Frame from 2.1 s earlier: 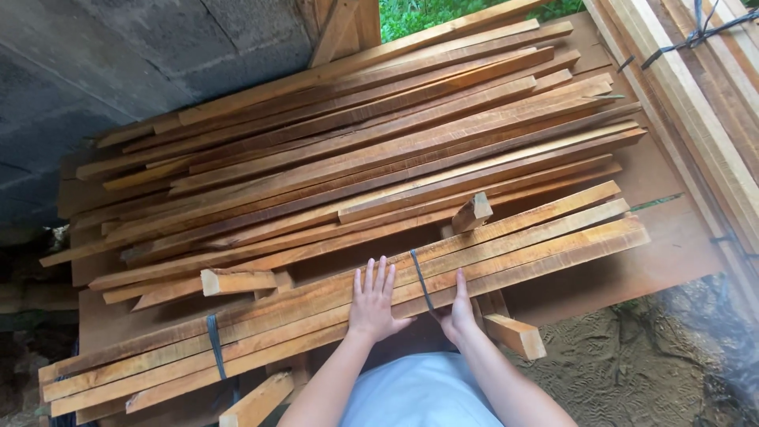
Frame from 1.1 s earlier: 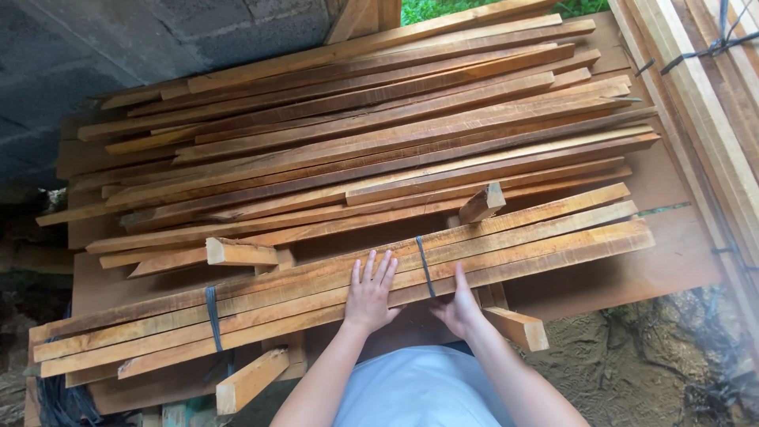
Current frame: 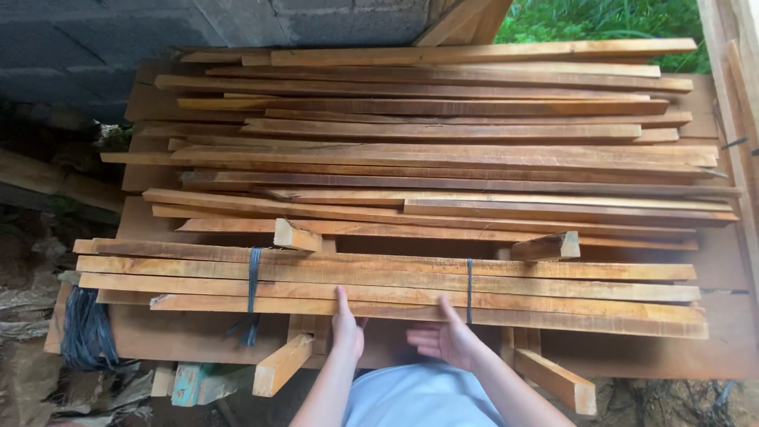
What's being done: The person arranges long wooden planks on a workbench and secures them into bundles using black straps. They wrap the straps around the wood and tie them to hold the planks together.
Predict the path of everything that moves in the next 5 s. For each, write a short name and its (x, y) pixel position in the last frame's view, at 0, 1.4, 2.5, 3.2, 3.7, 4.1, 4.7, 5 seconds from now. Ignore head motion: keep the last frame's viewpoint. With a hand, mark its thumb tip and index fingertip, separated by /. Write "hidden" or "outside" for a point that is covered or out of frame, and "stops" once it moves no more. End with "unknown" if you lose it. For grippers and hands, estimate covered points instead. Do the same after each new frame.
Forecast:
bundle of wooden planks tied with black straps: (395, 289) (386, 289) (389, 291) (393, 274) (397, 274) (396, 275) (400, 274) (394, 278)
left hand: (337, 289)/(352, 296) (305, 281)/(331, 297) (306, 320)/(336, 309) (327, 287)/(360, 280) (393, 300)/(381, 243) (387, 292)/(380, 256) (391, 293)/(385, 253) (406, 326)/(403, 324)
right hand: (447, 295)/(419, 314) (398, 281)/(412, 271) (404, 305)/(419, 271) (412, 299)/(418, 255) (425, 302)/(429, 249) (432, 299)/(438, 257) (428, 302)/(439, 257) (420, 303)/(439, 257)

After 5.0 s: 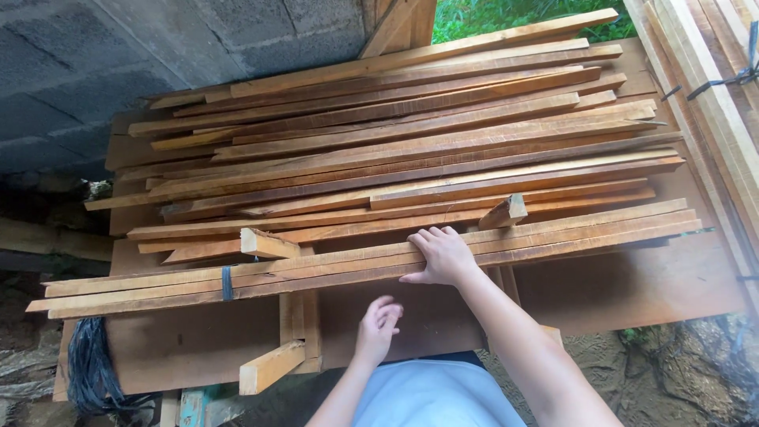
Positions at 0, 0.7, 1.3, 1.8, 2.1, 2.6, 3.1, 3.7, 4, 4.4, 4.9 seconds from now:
bundle of wooden planks tied with black straps: (374, 263) (376, 273) (369, 290) (369, 293) (366, 290) (370, 281) (382, 276) (404, 275) (404, 278) (379, 276) (358, 288)
left hand: (389, 306)/(388, 306) (344, 271)/(351, 283) (341, 293)/(349, 309) (342, 303)/(351, 307) (339, 301)/(351, 307) (341, 296)/(353, 302) (433, 248)/(427, 245) (451, 257)/(421, 265) (453, 253)/(425, 251) (374, 298)/(377, 307) (269, 302)/(306, 314)
right hand: (401, 283)/(413, 238) (414, 291)/(415, 255) (389, 254)/(406, 241) (386, 254)/(418, 246) (356, 264)/(383, 266) (354, 266)/(387, 251) (450, 303)/(443, 329) (508, 275)/(482, 279) (508, 275)/(484, 277) (421, 302)/(422, 321) (290, 278)/(322, 268)

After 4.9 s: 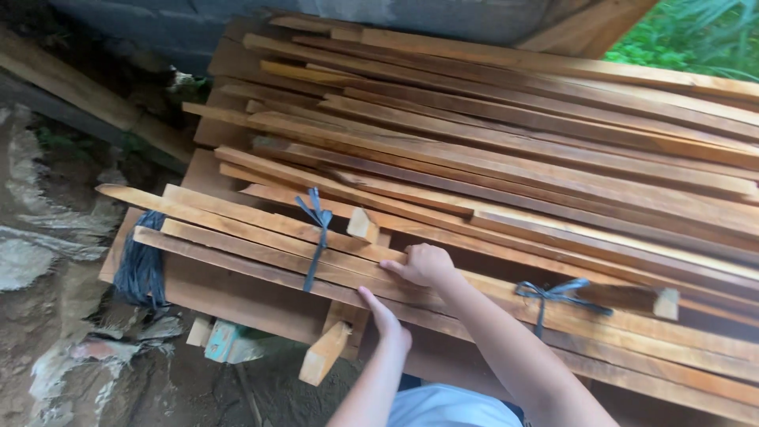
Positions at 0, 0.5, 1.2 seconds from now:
left hand: (356, 280)/(377, 298) (365, 273)/(378, 287) (368, 271)/(382, 289)
right hand: (382, 264)/(410, 261) (378, 271)/(399, 262) (462, 275)/(483, 278)

